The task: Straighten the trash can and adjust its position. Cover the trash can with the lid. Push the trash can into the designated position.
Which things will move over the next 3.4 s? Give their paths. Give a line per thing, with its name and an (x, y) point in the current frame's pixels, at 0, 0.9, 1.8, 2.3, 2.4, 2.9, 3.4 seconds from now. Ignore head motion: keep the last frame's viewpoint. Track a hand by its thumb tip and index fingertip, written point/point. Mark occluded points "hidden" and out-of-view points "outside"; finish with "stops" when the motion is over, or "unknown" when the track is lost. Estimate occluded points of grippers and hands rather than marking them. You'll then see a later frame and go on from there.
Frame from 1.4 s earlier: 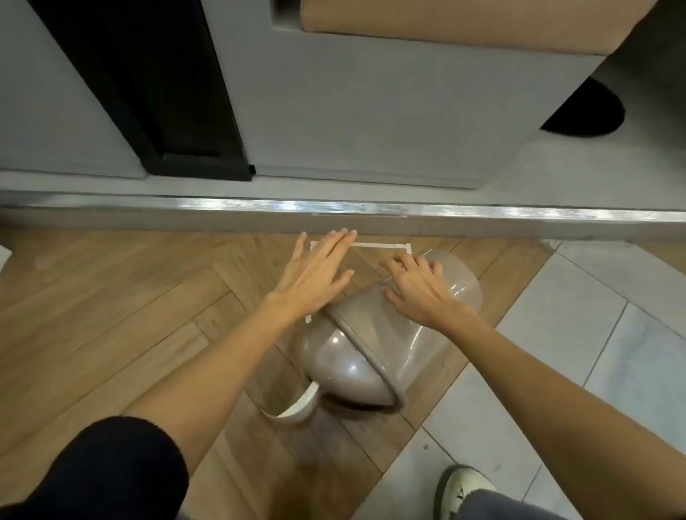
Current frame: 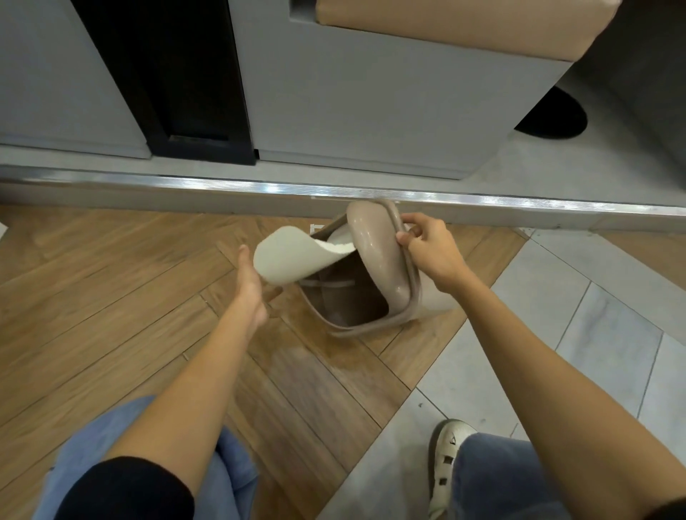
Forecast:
brown plastic trash can: (377, 273) (382, 283) (389, 288) (390, 285) (391, 285) (382, 264) (382, 226)
white trash can swing lid: (296, 254) (402, 193) (407, 221) (404, 248) (403, 250) (398, 233) (397, 191)
left hand: (244, 243)/(271, 253) (373, 203)/(370, 206) (386, 220)/(355, 186) (333, 229)/(325, 224) (326, 247)/(327, 246) (325, 250)/(330, 248) (331, 211)/(340, 212)
right hand: (401, 230)/(398, 217) (448, 251)/(435, 239) (448, 165)/(441, 193) (462, 210)/(450, 221) (454, 222)/(442, 233) (453, 205)/(436, 206) (441, 170)/(427, 177)

